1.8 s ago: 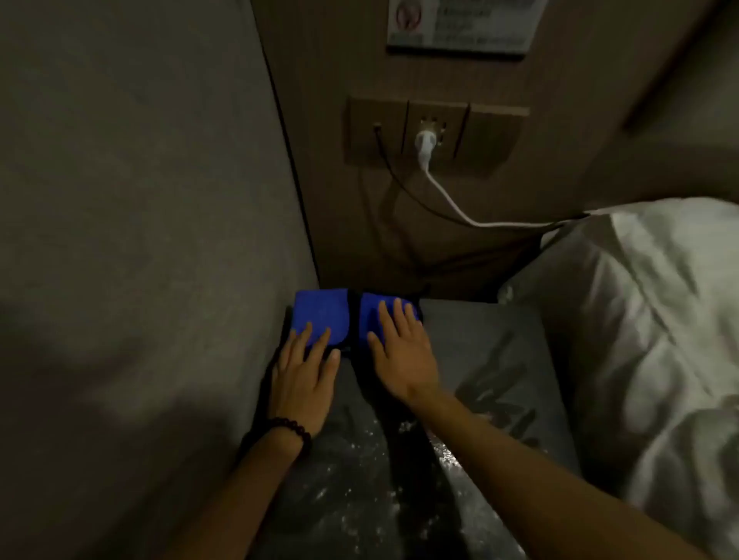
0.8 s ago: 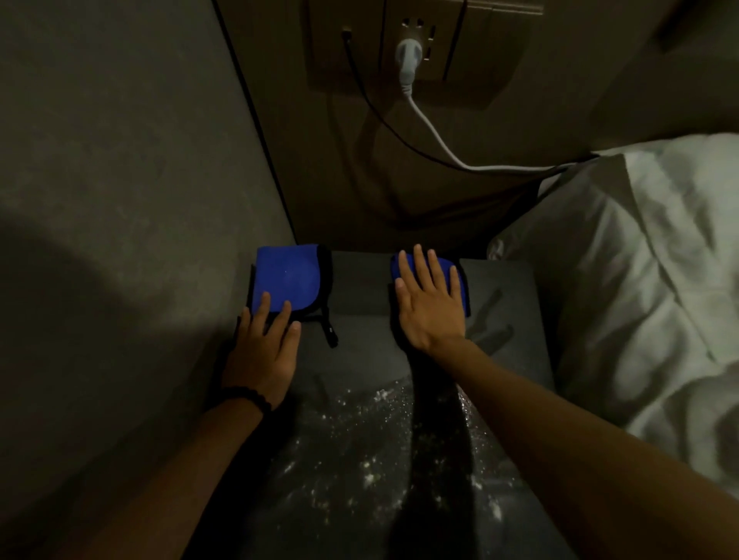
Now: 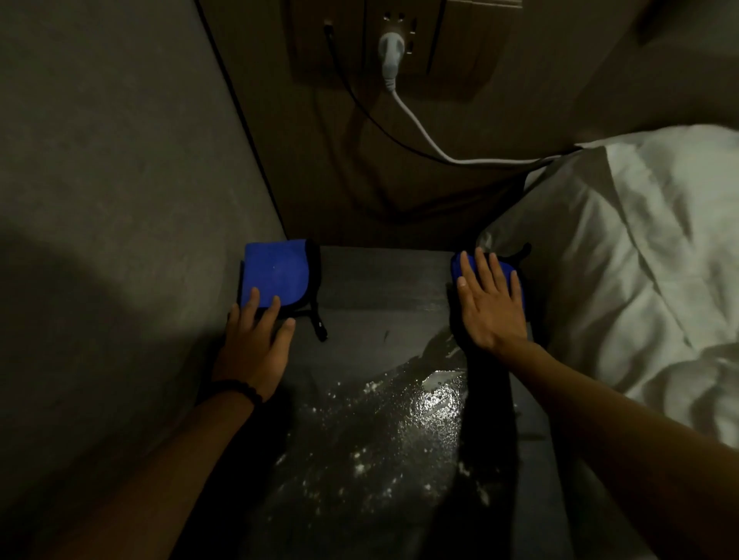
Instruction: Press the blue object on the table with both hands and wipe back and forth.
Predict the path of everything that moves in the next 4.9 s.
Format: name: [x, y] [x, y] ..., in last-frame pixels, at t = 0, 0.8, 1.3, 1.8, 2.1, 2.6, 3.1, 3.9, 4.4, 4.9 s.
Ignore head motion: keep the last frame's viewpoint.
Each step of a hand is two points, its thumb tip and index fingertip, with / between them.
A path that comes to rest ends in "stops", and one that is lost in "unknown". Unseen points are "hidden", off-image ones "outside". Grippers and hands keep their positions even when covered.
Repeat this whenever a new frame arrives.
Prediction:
dark blue cloth with black trim: [486, 284] [474, 326] [401, 337] [365, 345] [355, 351] [300, 361] [274, 376] [332, 383] [420, 375] [486, 370]
left hand: [287, 320]/[274, 297] [263, 319]/[248, 289] [233, 343]/[246, 362] [244, 340]/[242, 297] [247, 325]/[257, 292] [244, 310]/[269, 292] [249, 316]/[271, 297] [257, 323]/[256, 297] [264, 326]/[256, 298] [259, 333]/[243, 305]
right hand: [464, 280]/[468, 252] [440, 323]/[453, 289] [360, 338]/[378, 299] [323, 347]/[341, 308] [310, 353]/[329, 312] [247, 371]/[268, 326] [219, 411]/[220, 367] [284, 427]/[293, 361] [369, 404]/[382, 342] [436, 384]/[452, 331]

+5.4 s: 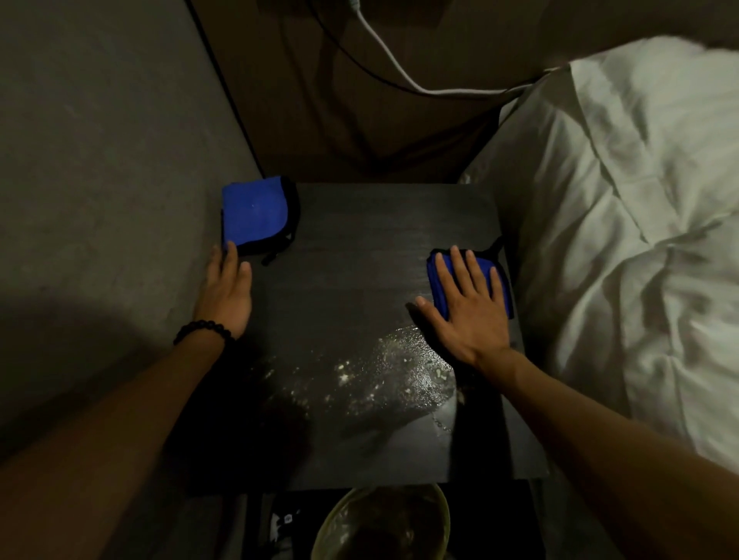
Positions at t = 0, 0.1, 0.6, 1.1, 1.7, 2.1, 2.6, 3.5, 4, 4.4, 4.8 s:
dark blue cloth with black trim: [470, 285] [474, 289] [487, 310] [475, 334] [386, 345] [338, 340] [282, 342] [261, 341] [243, 364] [273, 397] [325, 405]
left hand: [243, 260]/[228, 240] [243, 260]/[228, 240] [244, 260]/[227, 242] [239, 258]/[226, 241] [235, 253]/[233, 244] [221, 245]/[233, 255] [222, 243]/[231, 250] [226, 244]/[232, 251] [224, 243]/[231, 248] [220, 242]/[231, 253] [230, 248]/[238, 262]
right hand: [422, 295]/[442, 254] [424, 294]/[448, 255] [435, 302]/[470, 270] [415, 329]/[458, 293] [315, 357]/[360, 307] [264, 362]/[310, 307] [219, 381]/[239, 316] [214, 340]/[262, 300] [182, 402]/[202, 343] [236, 449]/[220, 390] [291, 456]/[282, 388]

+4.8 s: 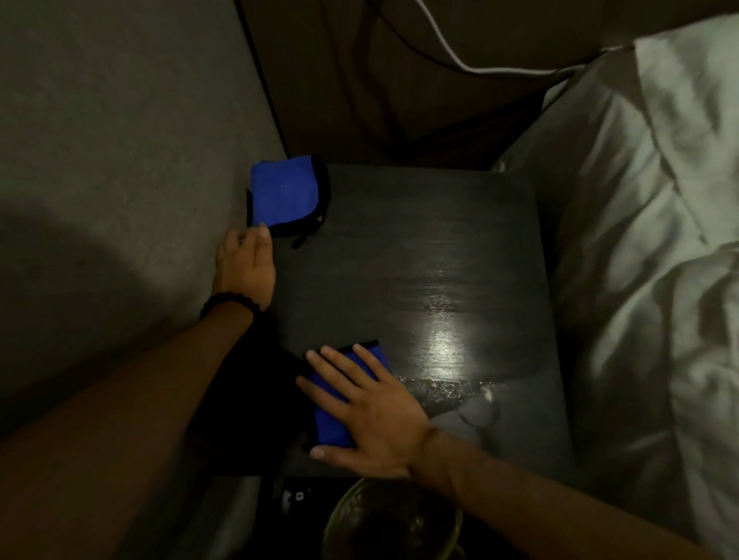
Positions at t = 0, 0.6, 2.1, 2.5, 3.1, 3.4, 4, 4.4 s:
dark blue cloth with black trim: [350, 394] [440, 382] [527, 421] [487, 429] [442, 424] [425, 422] [344, 418] [297, 417]
left hand: [260, 229]/[266, 243] [269, 238]/[258, 225] [277, 237]/[265, 227] [273, 232]/[268, 231] [273, 228]/[273, 233] [281, 232]/[271, 227] [287, 261]/[265, 224] [282, 260]/[266, 226]
right hand: [315, 442]/[307, 373] [408, 412]/[401, 351] [472, 426]/[506, 370] [427, 446]/[465, 380] [378, 449]/[416, 377] [362, 447]/[399, 373] [272, 453]/[309, 373] [224, 463]/[257, 379]

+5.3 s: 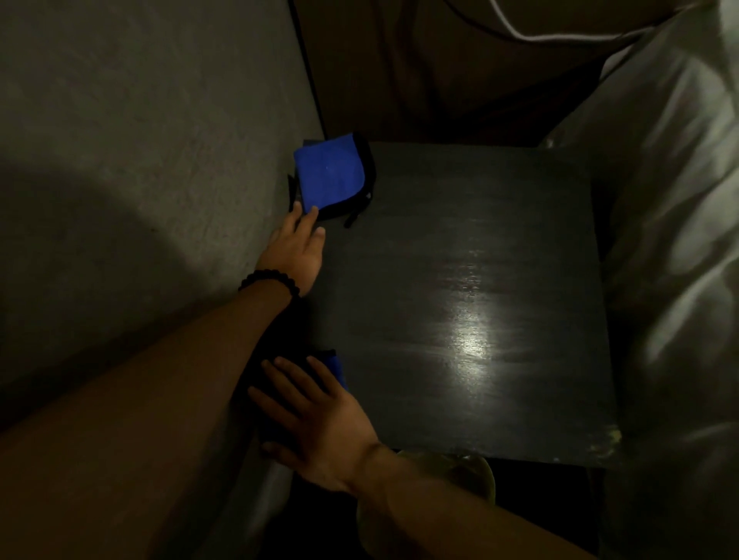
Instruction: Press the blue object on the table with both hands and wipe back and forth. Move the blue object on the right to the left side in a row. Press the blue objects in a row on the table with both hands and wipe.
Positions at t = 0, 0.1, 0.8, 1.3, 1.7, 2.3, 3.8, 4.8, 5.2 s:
dark blue cloth with black trim: [306, 395] [309, 395] [428, 412] [489, 419] [491, 420] [493, 423] [335, 170] [329, 161] [331, 168]
lighter blue cloth with black trim: [333, 174] [333, 174] [333, 174] [333, 172] [333, 171] [334, 171] [289, 60] [401, 163] [400, 169]
left hand: [316, 225]/[309, 204] [316, 226]/[309, 206] [323, 222]/[311, 211] [343, 212]/[324, 173] [348, 216]/[330, 175] [333, 182]/[320, 164] [300, 78]/[287, 65] [369, 153]/[383, 156] [339, 164]/[338, 136]
right hand: [272, 440]/[263, 384] [280, 441]/[268, 387] [412, 453]/[383, 402] [490, 480]/[460, 435] [510, 462]/[476, 439] [503, 417]/[488, 380] [322, 185]/[330, 151] [375, 151]/[385, 131] [367, 171]/[384, 136]

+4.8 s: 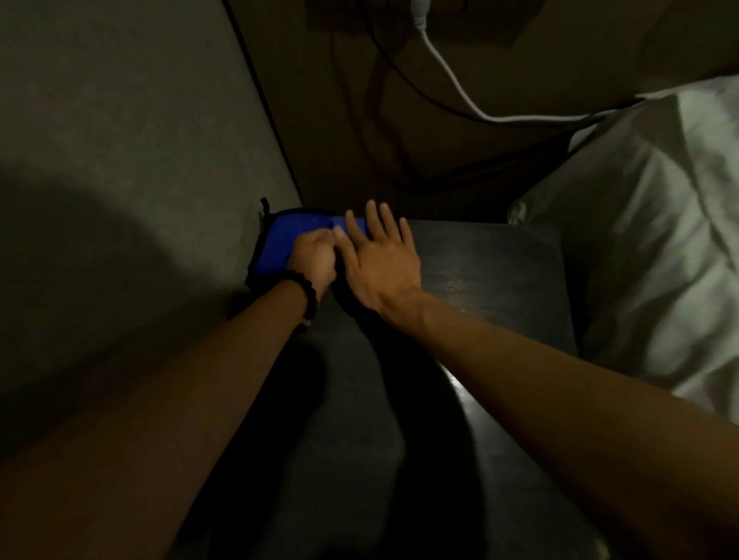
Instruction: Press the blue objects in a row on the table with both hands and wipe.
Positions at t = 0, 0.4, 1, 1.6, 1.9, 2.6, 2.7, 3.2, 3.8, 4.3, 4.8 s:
lighter blue cloth with black trim: [369, 245] [369, 248] [376, 249] [441, 253] [469, 253] [522, 263] [527, 265] [523, 295] [452, 312] [395, 320] [382, 324]
left hand: [336, 235]/[350, 238] [304, 244]/[304, 213] [310, 261]/[306, 225] [308, 261]/[302, 226] [310, 262]/[304, 227] [310, 260]/[304, 225] [311, 262]/[304, 226] [313, 260]/[307, 226] [313, 261]/[306, 225] [282, 270]/[275, 247] [268, 282]/[277, 253]
right hand: [340, 236]/[353, 209] [333, 252]/[352, 214] [348, 246]/[359, 211] [415, 246]/[426, 211] [441, 245]/[453, 212] [492, 251]/[509, 220] [496, 253]/[514, 222] [491, 282]/[519, 253] [419, 297]/[446, 262] [360, 308]/[384, 269] [352, 330]/[368, 285]

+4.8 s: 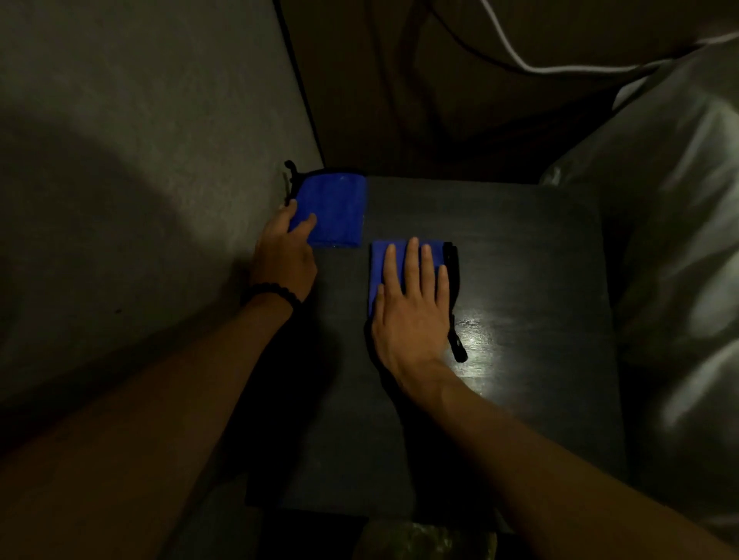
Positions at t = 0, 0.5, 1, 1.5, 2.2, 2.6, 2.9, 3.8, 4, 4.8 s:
lighter blue cloth with black trim: [411, 283] [358, 287] [312, 306] [331, 326] [390, 340] [413, 333] [433, 329] [548, 321] [559, 323] [578, 337]
left hand: [298, 240]/[307, 212] [312, 230]/[313, 209] [311, 227]/[314, 207] [318, 249]/[306, 208] [319, 251]/[305, 212] [321, 250]/[305, 213] [322, 252]/[305, 214] [321, 249]/[277, 222] [320, 249]/[276, 228] [319, 250]/[275, 232]
right hand: [381, 289]/[398, 244] [327, 296]/[336, 250] [274, 346]/[276, 302] [314, 357]/[298, 319] [374, 364]/[359, 320] [396, 355]/[383, 312] [416, 348]/[404, 304] [524, 329]/[524, 288] [535, 331]/[538, 289] [552, 337]/[566, 297]

